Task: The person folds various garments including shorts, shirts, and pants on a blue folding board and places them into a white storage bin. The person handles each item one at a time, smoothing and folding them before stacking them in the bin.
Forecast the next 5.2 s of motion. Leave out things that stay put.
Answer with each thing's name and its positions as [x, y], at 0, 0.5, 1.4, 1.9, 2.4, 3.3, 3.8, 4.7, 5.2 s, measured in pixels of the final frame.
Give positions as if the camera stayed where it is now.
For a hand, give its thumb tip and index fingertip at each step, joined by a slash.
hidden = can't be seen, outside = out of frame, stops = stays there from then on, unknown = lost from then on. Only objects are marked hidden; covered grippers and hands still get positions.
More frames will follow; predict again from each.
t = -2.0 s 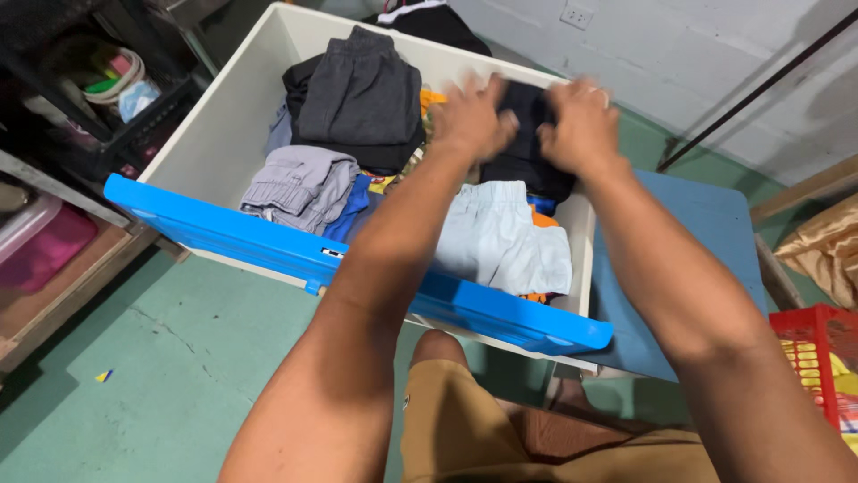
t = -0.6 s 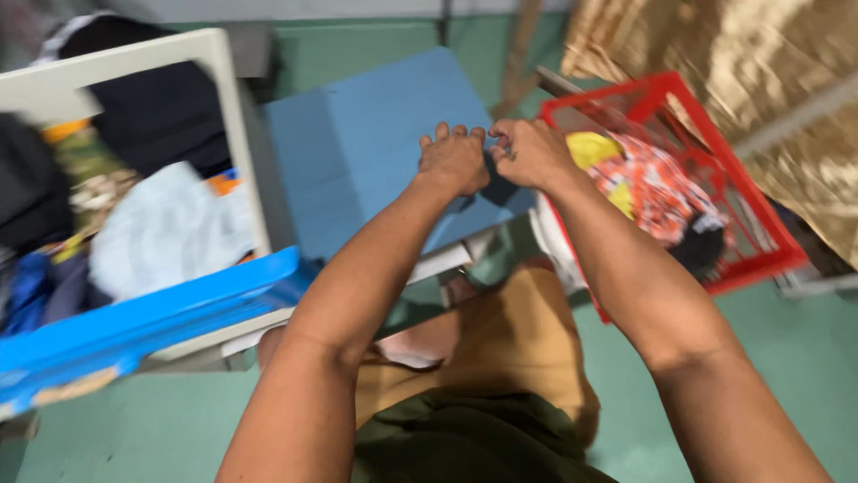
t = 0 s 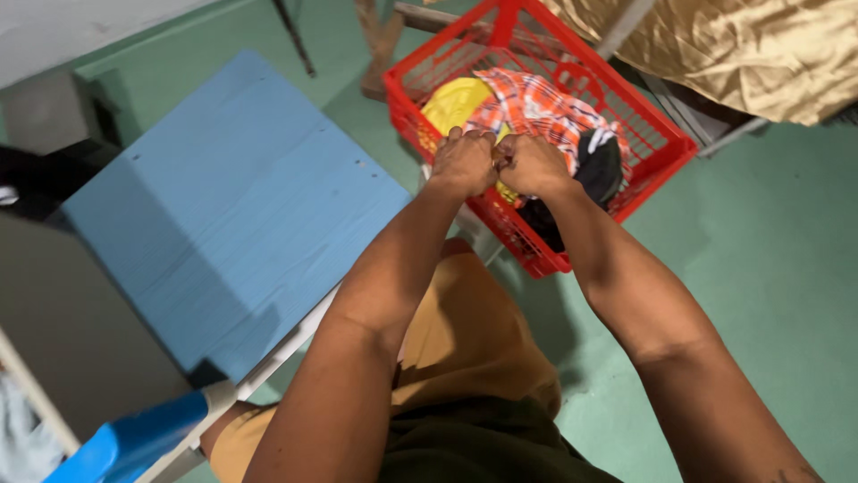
black shorts with white stripes: [587, 177] [598, 177] [429, 92] [284, 187] [104, 95] [246, 182] [207, 224] [237, 243] [261, 219]
left hand: [499, 169]/[488, 147] [532, 190]/[528, 162] [427, 66]/[432, 65] [257, 135]/[247, 107] [83, 117]/[45, 108] [362, 235]/[349, 211] [291, 246]/[294, 245] [292, 288]/[267, 266] [262, 208]/[243, 223]
right hand: [505, 168]/[502, 160] [578, 189]/[617, 150] [465, 88]/[459, 73] [289, 150]/[274, 139] [228, 44]/[225, 31] [348, 120]/[369, 98] [238, 99]/[236, 91] [294, 220]/[273, 217] [275, 201]/[278, 192]

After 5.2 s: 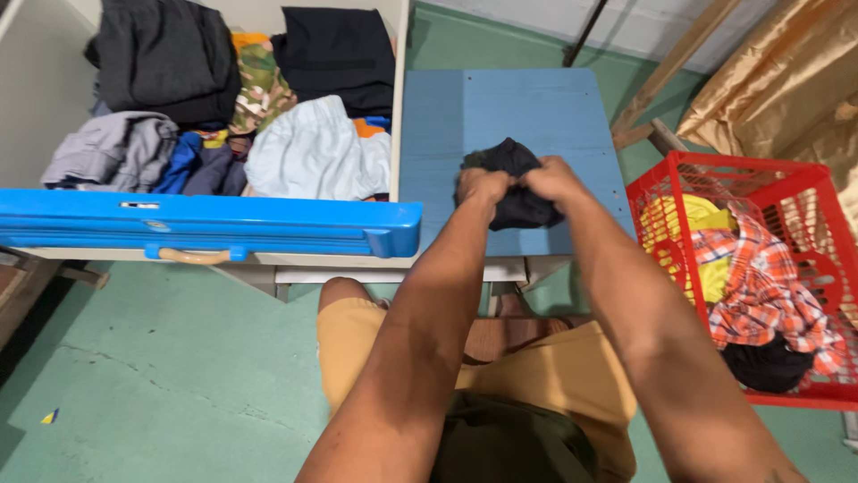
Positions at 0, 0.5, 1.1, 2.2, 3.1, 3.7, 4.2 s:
black shorts with white stripes: [509, 185] [432, 66] [336, 150] [409, 131] [368, 152] stops
left hand: [514, 179]/[481, 177] [416, 63]/[378, 20] [342, 195]/[326, 131] [415, 174]/[397, 114] [649, 201]/[656, 166] [737, 305]/[753, 289] [744, 334]/[748, 309]
right hand: [518, 181]/[519, 177] [450, 71]/[444, 27] [357, 189]/[343, 150] [438, 169]/[428, 133] [650, 197]/[658, 184] [754, 307]/[756, 301] [786, 343]/[792, 354]

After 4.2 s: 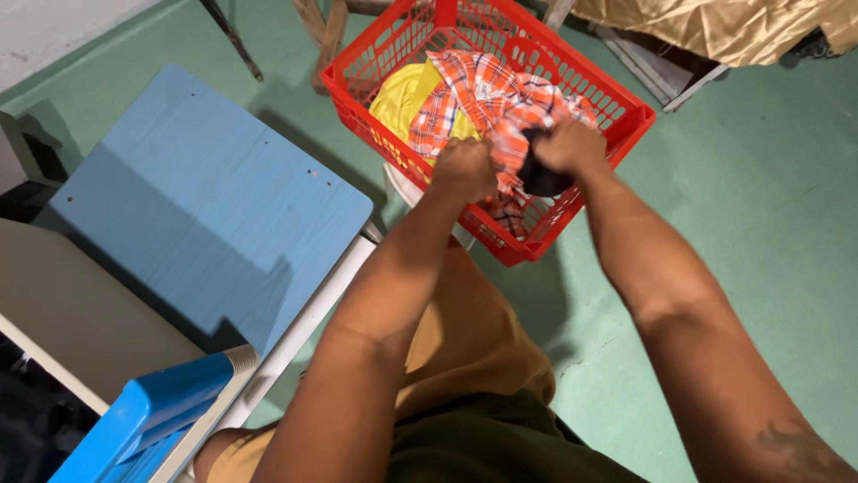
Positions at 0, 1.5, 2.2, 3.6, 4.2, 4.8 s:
plain black shorts: [543, 168] [271, 141] [232, 225] [239, 200] [214, 211] [174, 214]
left hand: [496, 183]/[486, 155] [161, 145]/[193, 130] [176, 151]/[90, 72] [151, 197]/[110, 163] [130, 113]/[131, 106] outside/[4, 92]
right hand: [540, 143]/[554, 143] outside [228, 149]/[233, 146] [318, 75]/[335, 60] [201, 64]/[194, 43] [151, 83]/[120, 74]

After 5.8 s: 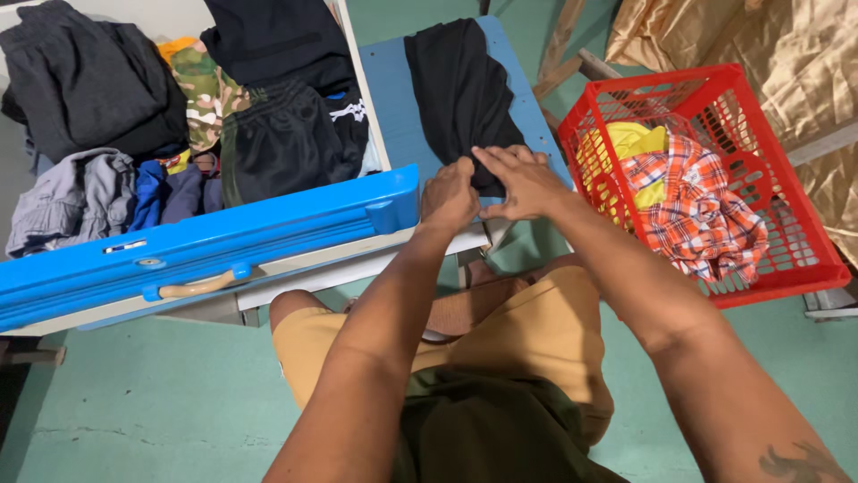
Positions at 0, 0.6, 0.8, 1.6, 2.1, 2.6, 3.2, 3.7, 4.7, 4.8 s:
plain black shorts: [463, 101] [475, 120] [485, 139] [568, 116] [581, 108] [582, 138] [577, 112] [582, 114] [604, 113] [585, 117]
left hand: [470, 188]/[469, 173] [519, 226]/[504, 171] [524, 216]/[496, 190] [477, 62]/[447, 44] [458, 26]/[440, 10] [611, 124]/[601, 66] [454, 20]/[446, 21] outside [537, 31]/[523, 39] [601, 32]/[586, 39]
right hand: [490, 213]/[480, 151] [531, 203]/[518, 183] [541, 163]/[530, 146] [645, 69]/[653, 58] [714, 95]/[721, 89] [643, 75]/[638, 65] [727, 116]/[732, 101] [723, 130]/[730, 116] [733, 68]/[734, 75] [673, 59]/[672, 67]

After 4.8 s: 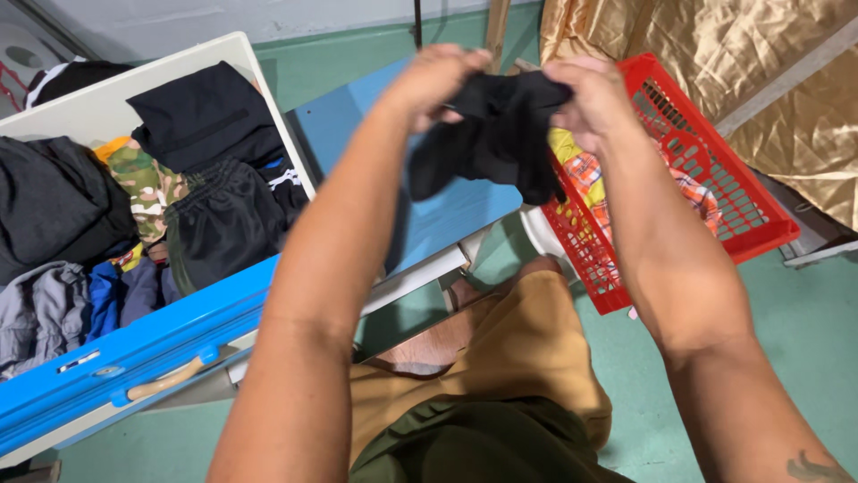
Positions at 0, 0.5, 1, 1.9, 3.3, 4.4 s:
plain black shorts: [493, 134] [473, 118] [409, 44] [431, 147] [217, 165] [237, 207]
left hand: [481, 57]/[473, 64] [454, 43]/[457, 27] unknown
right hand: [558, 65]/[559, 72] [502, 93]/[487, 56] [446, 4]/outside [454, 115]/[450, 89] [240, 163]/[224, 109] [306, 193]/[288, 166]

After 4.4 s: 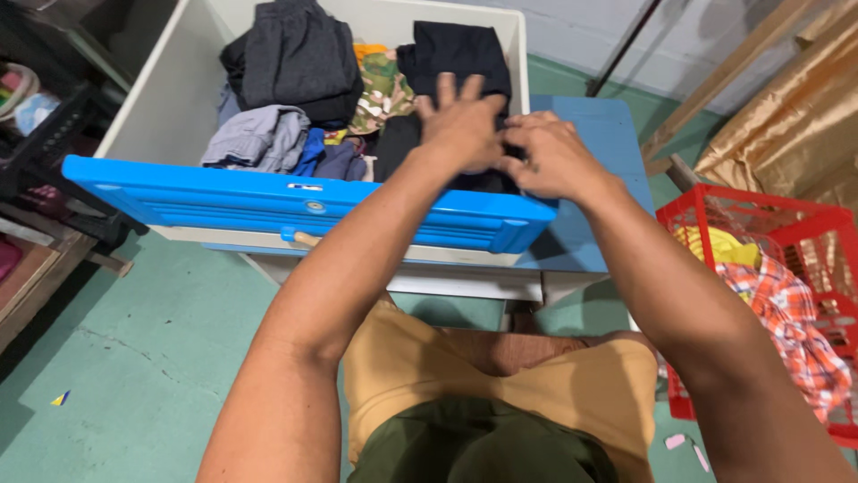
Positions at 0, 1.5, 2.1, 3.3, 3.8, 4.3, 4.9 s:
yellow shorts: [713, 248] [713, 248] [723, 262] [706, 231] [633, 242] [648, 255] [620, 270]
left hand: [506, 160]/[504, 105] [739, 297]/[747, 278] [769, 298]/[764, 287] [711, 222]/[721, 225] [657, 225]/[629, 150] [682, 220]/[665, 221] [695, 245]/[686, 222]
right hand: [508, 169]/[505, 139] [744, 346]/[768, 327] [728, 358]/[737, 358] [737, 235]/[726, 213] [672, 225]/[644, 211] [731, 213]/[723, 206] [690, 221]/[671, 179]

